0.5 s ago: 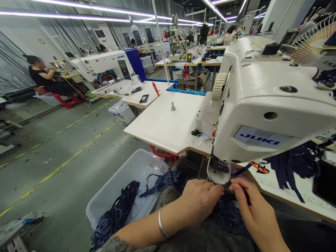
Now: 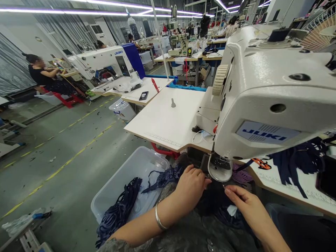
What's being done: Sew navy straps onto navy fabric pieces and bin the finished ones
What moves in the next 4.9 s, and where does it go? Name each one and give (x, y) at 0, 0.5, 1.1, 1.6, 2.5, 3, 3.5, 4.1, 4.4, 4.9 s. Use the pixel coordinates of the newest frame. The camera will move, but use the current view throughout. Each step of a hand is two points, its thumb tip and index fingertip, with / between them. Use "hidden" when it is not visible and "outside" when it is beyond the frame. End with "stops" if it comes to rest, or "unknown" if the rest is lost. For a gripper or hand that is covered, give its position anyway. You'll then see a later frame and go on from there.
navy patterned fabric piece: (220, 206) (223, 206) (223, 205) (222, 206) (227, 209) (226, 209) (222, 202) stops
left hand: (212, 182)/(210, 184) (226, 198)/(224, 196) (225, 197)/(223, 194) (223, 196)/(223, 196) (228, 202)/(225, 199) (232, 203)/(224, 202) (219, 180)/(227, 175) (216, 183)/(228, 178) (224, 181)/(227, 170) (226, 181)/(226, 167)
right hand: (224, 190)/(222, 191) (226, 190)/(220, 189) (230, 192)/(228, 191) (226, 187)/(223, 185) (233, 202)/(238, 207) (236, 199)/(238, 201) (227, 169)/(227, 166) (231, 163)/(231, 160) (230, 157)/(227, 155) (230, 155)/(225, 153)

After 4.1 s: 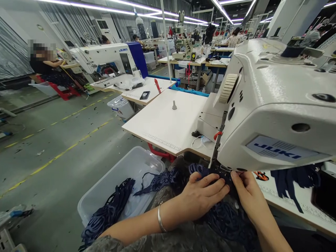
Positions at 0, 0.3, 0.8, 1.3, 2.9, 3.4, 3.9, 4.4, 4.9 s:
navy patterned fabric piece: (228, 217) (228, 216) (228, 215) (227, 214) (216, 207) (189, 192) (172, 179) (167, 181) (167, 181)
navy patterned fabric piece: hidden hidden hidden hidden hidden hidden (219, 217) (235, 214) (222, 207)
left hand: (216, 192)/(228, 188) (224, 192)/(227, 179) (226, 191)/(227, 176) (225, 191)/(227, 176) (209, 198)/(202, 178) (177, 171)/(175, 166) (177, 196)/(174, 191) (200, 172)/(204, 174) (224, 204)/(220, 198)
right hand: (232, 173)/(231, 169) (230, 166)/(227, 163) (230, 164)/(225, 161) (230, 164)/(225, 159) unknown

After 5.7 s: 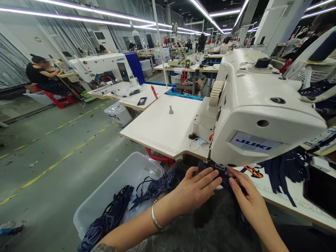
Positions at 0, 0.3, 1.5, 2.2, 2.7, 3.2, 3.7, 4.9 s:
navy patterned fabric piece: (228, 190) (226, 188) (228, 189) (230, 191) (239, 200) (223, 202) (227, 208) (227, 198)
left hand: (213, 192)/(221, 181) (213, 191)/(219, 179) (215, 190)/(217, 176) (216, 189)/(215, 174) (215, 190)/(213, 182) (195, 180)/(205, 174) (207, 187)/(218, 180) (209, 184)/(215, 172)
right hand: (231, 180)/(227, 168) (228, 175)/(222, 167) (226, 172)/(221, 171) (230, 173)/(229, 171) (246, 197)/(244, 193) (222, 176)/(220, 177) (226, 170)/(226, 169) (237, 163)/(234, 164)

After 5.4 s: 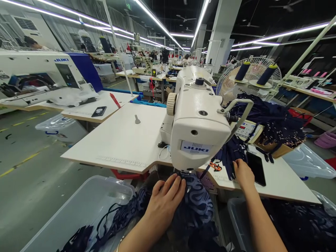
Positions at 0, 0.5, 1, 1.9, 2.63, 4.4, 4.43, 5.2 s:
navy patterned fabric piece: (195, 206) (190, 213) (195, 206) (193, 201) (194, 203) (191, 200) (193, 200) (195, 204)
navy strap: (234, 165) (244, 166) (199, 172) (191, 178) (193, 178) hidden hidden hidden
left hand: (176, 193)/(185, 182) (181, 218)/(181, 199) (185, 202)/(189, 194) (180, 202)/(189, 193) (184, 200)/(191, 188) (193, 196)/(187, 180) (193, 196)/(187, 180) (195, 196)/(190, 181)
right hand: (232, 162)/(232, 164) (244, 167)/(243, 170) (196, 168)/(199, 172) (189, 175)/(194, 180) (191, 169)/(190, 166) unknown

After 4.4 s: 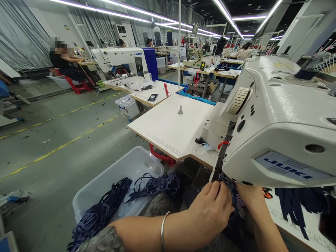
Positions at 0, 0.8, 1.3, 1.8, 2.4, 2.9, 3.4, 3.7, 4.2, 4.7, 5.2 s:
navy patterned fabric piece: (232, 211) (233, 217) (234, 215) (232, 212) (216, 208) (188, 196) (212, 214) (222, 218) (222, 219) (226, 224) (234, 230)
navy strap: hidden hidden hidden hidden hidden hidden outside (238, 212) (238, 217) (236, 217) (234, 218)
left hand: (235, 208)/(230, 188) (237, 209)/(233, 190) (237, 208)/(233, 189) (233, 206)/(227, 187) (203, 182)/(197, 189) (167, 171)/(162, 177) (190, 177)/(190, 169) (225, 212)/(228, 210) (220, 210)/(224, 209) (217, 218)/(220, 220) (233, 245)/(236, 245)

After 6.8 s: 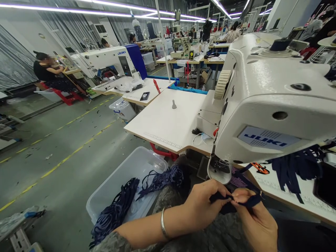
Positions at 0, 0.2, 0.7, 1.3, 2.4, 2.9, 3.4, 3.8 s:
navy patterned fabric piece: (223, 204) (223, 203) (216, 183) (225, 181) (226, 176) (227, 175) (225, 176) (228, 175)
navy strap: (251, 200) (243, 188) (233, 170) hidden hidden hidden hidden hidden
left hand: (229, 200)/(224, 199) (228, 196)/(220, 192) (209, 176)/(210, 169) (219, 189)/(227, 183) (226, 185)/(226, 170) (226, 185)/(225, 170) (226, 185)/(222, 168) (226, 186)/(224, 170)
right hand: (232, 201)/(234, 201) (230, 192)/(228, 188) (226, 176)/(226, 172) (231, 166)/(229, 164) (228, 157)/(225, 152) (228, 156)/(224, 151) (227, 155)/(222, 150) (234, 160)/(233, 162)

